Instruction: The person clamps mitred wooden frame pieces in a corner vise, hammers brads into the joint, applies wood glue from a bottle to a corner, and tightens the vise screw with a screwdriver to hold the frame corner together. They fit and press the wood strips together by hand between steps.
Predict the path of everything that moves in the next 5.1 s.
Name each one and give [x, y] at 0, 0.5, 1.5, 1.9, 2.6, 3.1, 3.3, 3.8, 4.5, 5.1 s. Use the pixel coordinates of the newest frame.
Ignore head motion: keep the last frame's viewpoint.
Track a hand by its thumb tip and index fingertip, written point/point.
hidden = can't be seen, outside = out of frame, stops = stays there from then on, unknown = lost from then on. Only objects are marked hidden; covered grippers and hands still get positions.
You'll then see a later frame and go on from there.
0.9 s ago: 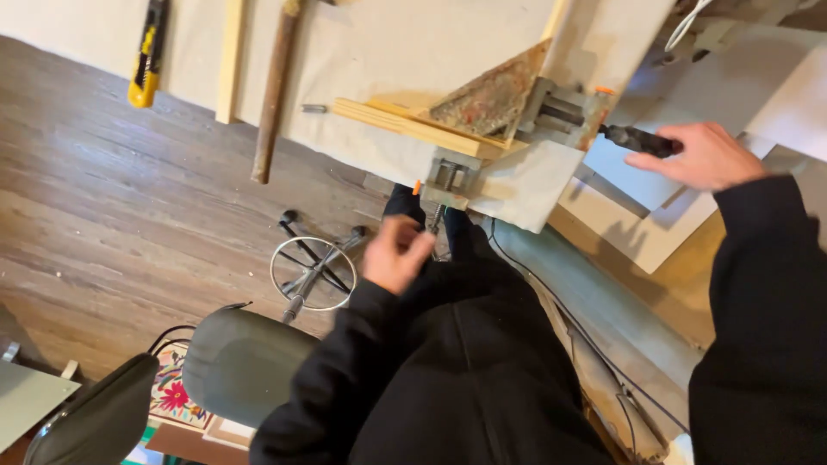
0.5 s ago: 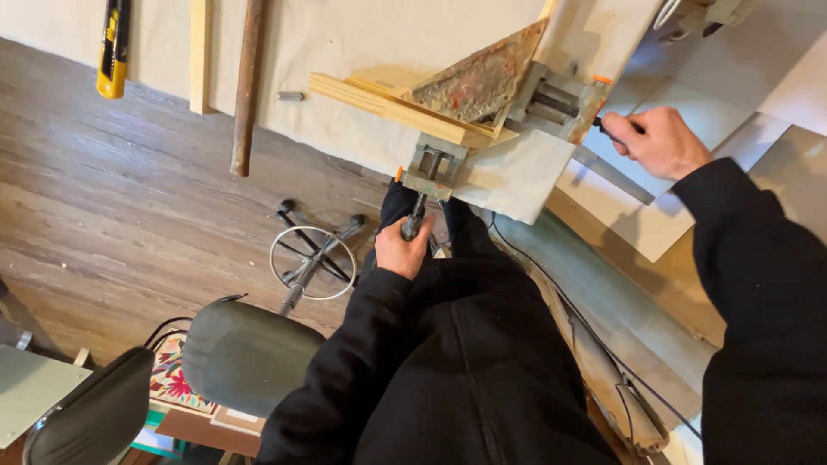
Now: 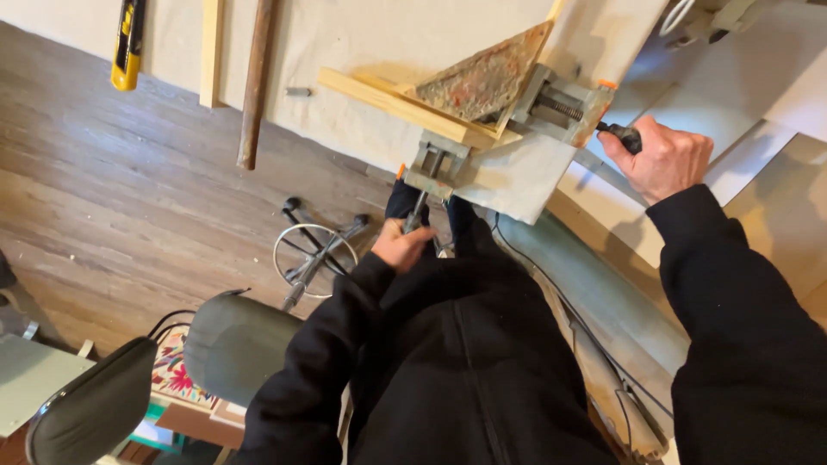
triangular paint-stained slab: [488, 80] [488, 80] [488, 80] [488, 80] [490, 92] [440, 40] [417, 43] stops
L-shaped wooden frame piece: [498, 132] [498, 132] [498, 132] [498, 132] [498, 132] [503, 154] [500, 151] [420, 80] [329, 177] [248, 229]
black vise screw handle: [628, 138] [636, 137] [646, 139] [644, 134] [634, 144] [654, 156] stops
black vise screw handle: [412, 225] [417, 241] [421, 244] [417, 249] [418, 254] stops
left hand: [433, 232]/[414, 249] [428, 246]/[408, 237] [431, 250]/[412, 236] [404, 237]/[423, 235] [483, 142]/[460, 66] [442, 84]/[414, 15] [446, 128]/[423, 56] [345, 157]/[327, 123] [262, 254]/[200, 233] [220, 293]/[135, 290]
right hand: [601, 137]/[637, 146] [661, 117]/[634, 157] [666, 122]/[641, 149] [644, 150]/[658, 123] [636, 144]/[653, 132] [546, 61]/[571, 52] [541, 50]/[568, 38] [512, 17]/[501, 24] [319, 223]/[301, 170] [259, 306]/[203, 217]

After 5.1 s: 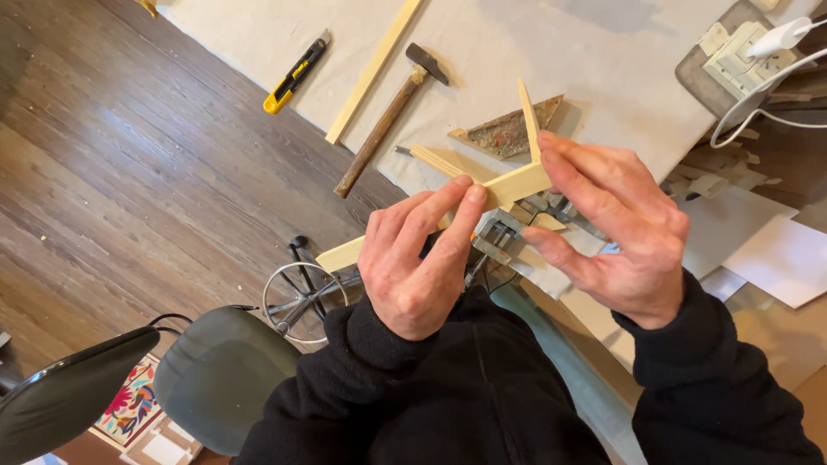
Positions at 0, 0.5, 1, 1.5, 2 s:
L-shaped wooden frame piece: [527, 178] [507, 178] [328, 95] [342, 75] [344, 77]
left hand: [465, 220]/[478, 184] [448, 215]/[453, 185] [287, 167]/[266, 152] [321, 139]/[305, 130] [285, 127]/[264, 101]
right hand: [521, 224]/[547, 154] [549, 145]/[591, 113] [598, 198]/[593, 217] [587, 247]/[567, 272] [534, 256]/[532, 247]

